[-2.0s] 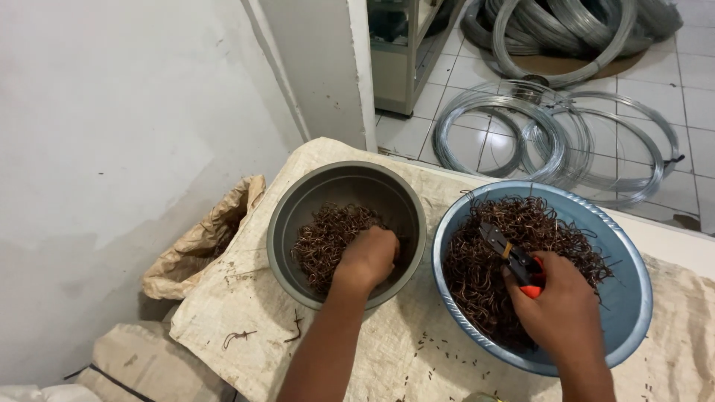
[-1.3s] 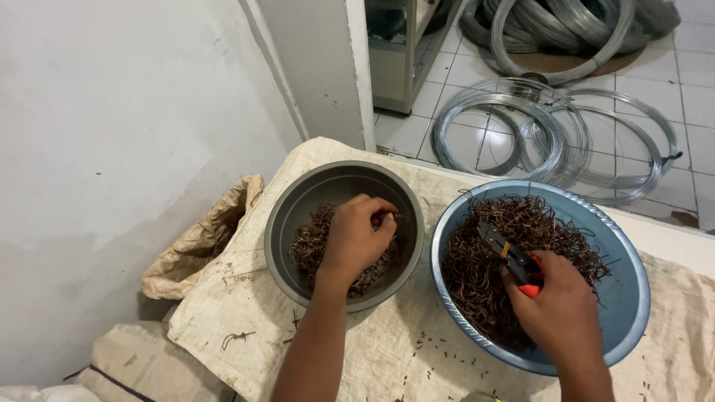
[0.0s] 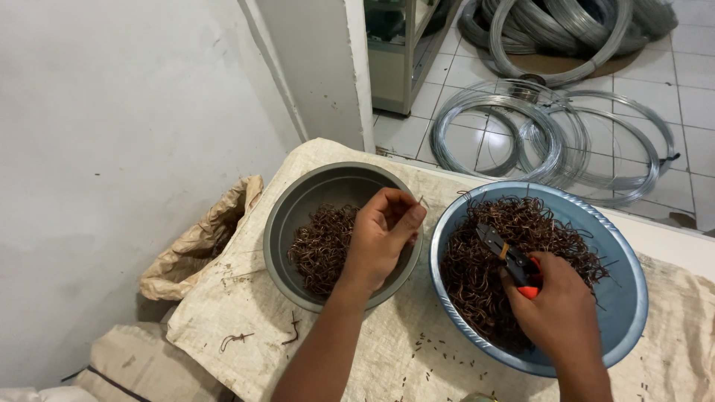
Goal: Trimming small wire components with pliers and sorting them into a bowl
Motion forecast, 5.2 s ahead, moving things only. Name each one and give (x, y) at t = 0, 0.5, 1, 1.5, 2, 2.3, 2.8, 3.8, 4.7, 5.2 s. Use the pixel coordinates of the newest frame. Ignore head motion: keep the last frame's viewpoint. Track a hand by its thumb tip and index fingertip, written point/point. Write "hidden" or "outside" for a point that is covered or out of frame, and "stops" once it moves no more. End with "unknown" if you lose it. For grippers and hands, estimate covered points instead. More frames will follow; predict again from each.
small bent copper wire piece: (420, 204) (443, 211) (460, 227) (476, 239) (476, 239) (478, 245) stops
left hand: (422, 211)/(417, 206) (439, 228)/(438, 207) (462, 243)/(458, 226) (473, 254)/(469, 241) (474, 255)/(474, 241) (473, 258)/(476, 245) (466, 260)/(476, 243) (468, 256)/(474, 242) (465, 255)/(470, 243) (476, 256)/(473, 243)
right hand: (506, 280)/(530, 266) (509, 278)/(534, 265) (504, 279)/(530, 260) (504, 278)/(528, 258) (503, 278)/(529, 257) (507, 283)/(529, 258) (509, 282)/(531, 260) (513, 295)/(517, 291) (513, 292)/(520, 291) (513, 291)/(523, 283)

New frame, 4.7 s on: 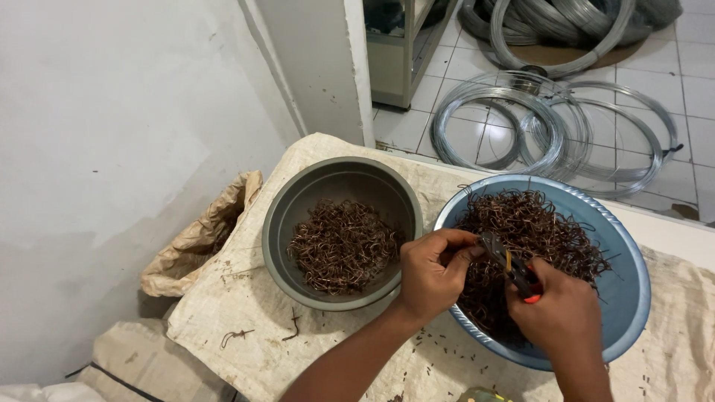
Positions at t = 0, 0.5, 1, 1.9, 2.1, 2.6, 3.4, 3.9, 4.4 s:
orange-handled cutting pliers: (512, 265) (513, 263) (515, 262) (533, 255) (533, 255) (543, 248) (551, 254) (534, 256) (521, 263)
small bent copper wire piece: (481, 241) (484, 242) (487, 242) (496, 249) (497, 249) hidden hidden hidden hidden
left hand: (470, 253)/(475, 240) (480, 253)/(478, 241) (483, 253)/(482, 240) (479, 258)/(487, 248) (484, 258)/(489, 251) (471, 259)/(474, 239) (380, 258)/(395, 239) (391, 249)/(392, 245) (408, 238)/(410, 227)
right hand: (516, 290)/(523, 289) (516, 289)/(526, 281) (510, 279)/(527, 288) (516, 266)/(540, 260) (515, 267)/(541, 259) (530, 290)/(561, 248) (530, 277)/(549, 238) (523, 280)/(541, 239) (514, 287)/(538, 257)

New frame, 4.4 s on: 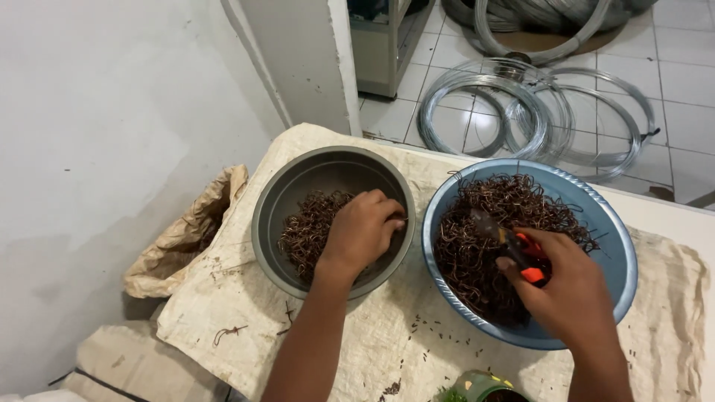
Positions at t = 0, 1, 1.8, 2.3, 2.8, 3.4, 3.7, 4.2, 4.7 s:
orange-handled cutting pliers: (508, 242) (515, 249) (505, 248) (503, 247) (505, 250) (502, 251) (503, 257) stops
small bent copper wire piece: (402, 218) (428, 205) (446, 207) (447, 211) (458, 226) (465, 236) (468, 244) stops
left hand: (397, 224)/(398, 213) (422, 224)/(405, 209) (441, 217)/(444, 197) (444, 223)/(441, 207) (457, 243)/(452, 228) (465, 253)/(460, 238) (468, 261)/(458, 251) (466, 256)/(459, 246) (462, 255)/(460, 242)
right hand: (503, 267)/(525, 236) (506, 268)/(518, 231) (497, 267)/(510, 233) (495, 266)/(509, 230) (504, 270)/(519, 230) (502, 271)/(517, 231) (500, 273)/(513, 236) (500, 279)/(506, 233) (497, 279)/(508, 249)

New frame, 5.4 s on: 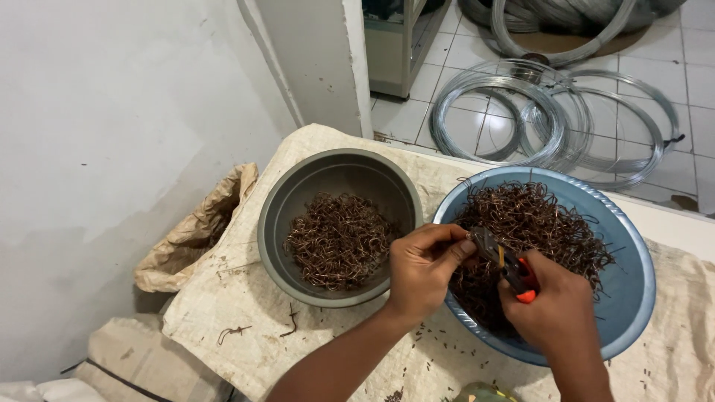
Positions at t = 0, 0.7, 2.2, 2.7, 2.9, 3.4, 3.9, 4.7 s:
orange-handled cutting pliers: (505, 261) (502, 259) (508, 261) (520, 263) (539, 265) (523, 250) (518, 248) (516, 247)
small bent copper wire piece: (470, 237) (467, 234) (476, 241) (478, 234) (479, 233) (496, 251) hidden hidden
left hand: (469, 247)/(470, 235) (467, 245)/(467, 233) (473, 250)/(476, 237) (475, 245)/(477, 232) (477, 246)/(476, 234) (486, 256)/(486, 249) (455, 240)/(450, 223) (382, 258)/(388, 241)
right hand: (510, 290)/(516, 279) (509, 287)/(515, 280) (509, 284)/(518, 282) (501, 274)/(518, 265) (509, 273)/(527, 257) (510, 270)/(533, 248) stops

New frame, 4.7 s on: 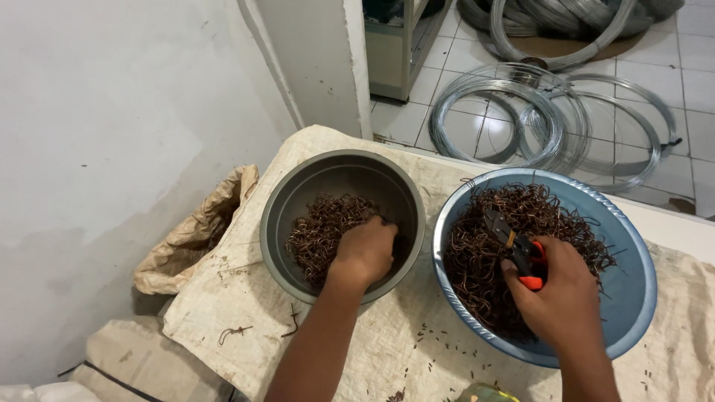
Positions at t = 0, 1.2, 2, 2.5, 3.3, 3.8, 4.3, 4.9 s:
small bent copper wire piece: hidden hidden (424, 222) (431, 223) (428, 194) (421, 189) (436, 203) (455, 211)
left hand: (383, 257)/(388, 240) (400, 224)/(401, 219) (420, 227)/(406, 233) (429, 232)/(419, 223) (419, 208)/(419, 194) (413, 198)/(418, 186) (432, 219)/(435, 196) (451, 225)/(451, 210)

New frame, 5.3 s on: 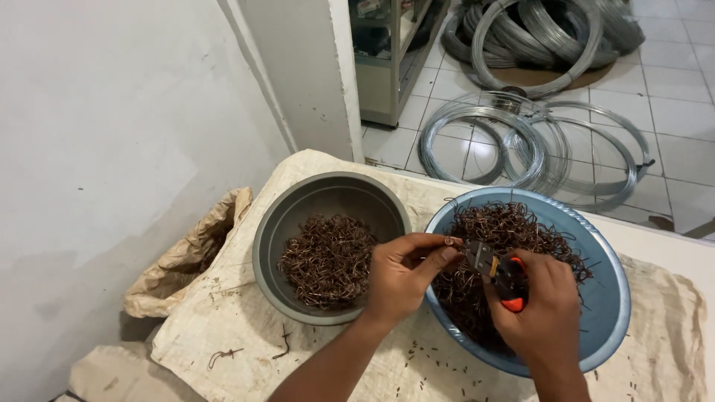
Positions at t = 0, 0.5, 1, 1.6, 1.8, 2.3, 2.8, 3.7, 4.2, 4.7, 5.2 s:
orange-handled cutting pliers: (498, 270) (496, 272) (496, 272) (495, 273) (493, 271) (493, 271) (495, 272) (491, 270) (489, 270) (489, 268) (513, 260)
small bent copper wire piece: (454, 242) (459, 252) (460, 257) (460, 257) (459, 255) (460, 255) (461, 256) (458, 251) (458, 251) (456, 249) (468, 254)
left hand: (452, 256)/(452, 241) (457, 266)/(457, 254) (455, 268)/(461, 259) (455, 269)/(458, 262) (453, 267)/(456, 260) (460, 268)/(461, 259) (461, 270)/(461, 260) (460, 264)/(459, 257) stops
right hand: (490, 282)/(514, 256) (492, 287)/(513, 256) (493, 288)/(512, 257) (491, 292)/(508, 266) (489, 290)/(511, 259) (489, 289)/(511, 259) (495, 291)/(511, 263) (496, 298)/(504, 286) (495, 297)/(507, 295) (495, 295)/(503, 296) (501, 272)/(522, 269)

